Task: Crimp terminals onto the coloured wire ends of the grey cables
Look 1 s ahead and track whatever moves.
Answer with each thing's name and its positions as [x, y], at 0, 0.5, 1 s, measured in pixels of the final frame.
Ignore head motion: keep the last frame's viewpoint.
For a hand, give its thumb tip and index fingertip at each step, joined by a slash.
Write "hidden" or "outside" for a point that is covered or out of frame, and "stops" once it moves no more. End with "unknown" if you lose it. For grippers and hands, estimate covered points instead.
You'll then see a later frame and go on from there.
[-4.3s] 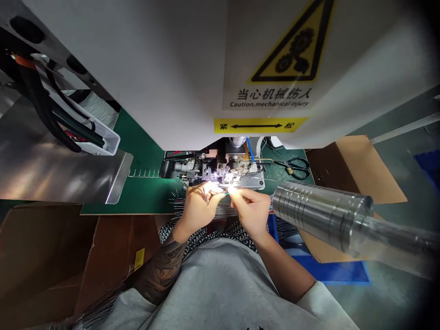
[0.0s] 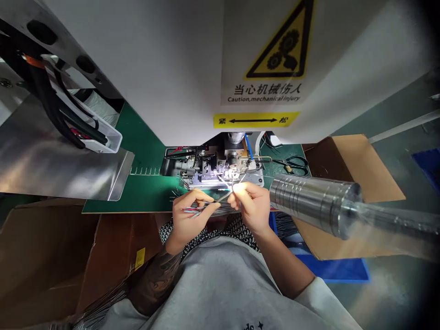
bunch of grey cables with coloured wire ends: [213, 201] [201, 216] [216, 207]
left hand: [218, 202]/[213, 204] [209, 214]/[208, 215] [228, 204]/[230, 208]
right hand: [232, 184]/[229, 202] [206, 195]/[204, 206] [229, 191]/[233, 201]

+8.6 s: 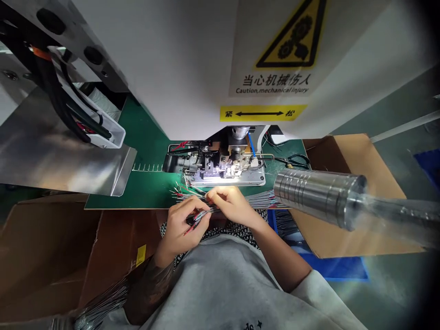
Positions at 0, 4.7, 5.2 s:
bunch of grey cables with coloured wire ends: [205, 212] [220, 183] [221, 184]
left hand: [210, 212]/[209, 213] [225, 185]/[223, 190] [228, 184]/[223, 193]
right hand: [209, 192]/[209, 204] [235, 181]/[237, 201] unknown

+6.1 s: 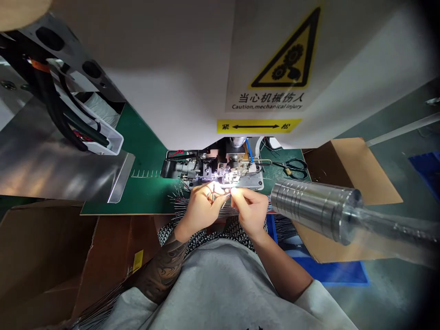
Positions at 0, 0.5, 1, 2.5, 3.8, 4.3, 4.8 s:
bunch of grey cables with coloured wire ends: [219, 191] [220, 189] [220, 189] [215, 210] [215, 197] stops
left hand: [225, 193]/[220, 202] [224, 188]/[217, 201] [222, 188]/[215, 200] [224, 205]/[221, 218] [222, 191]/[224, 202] stops

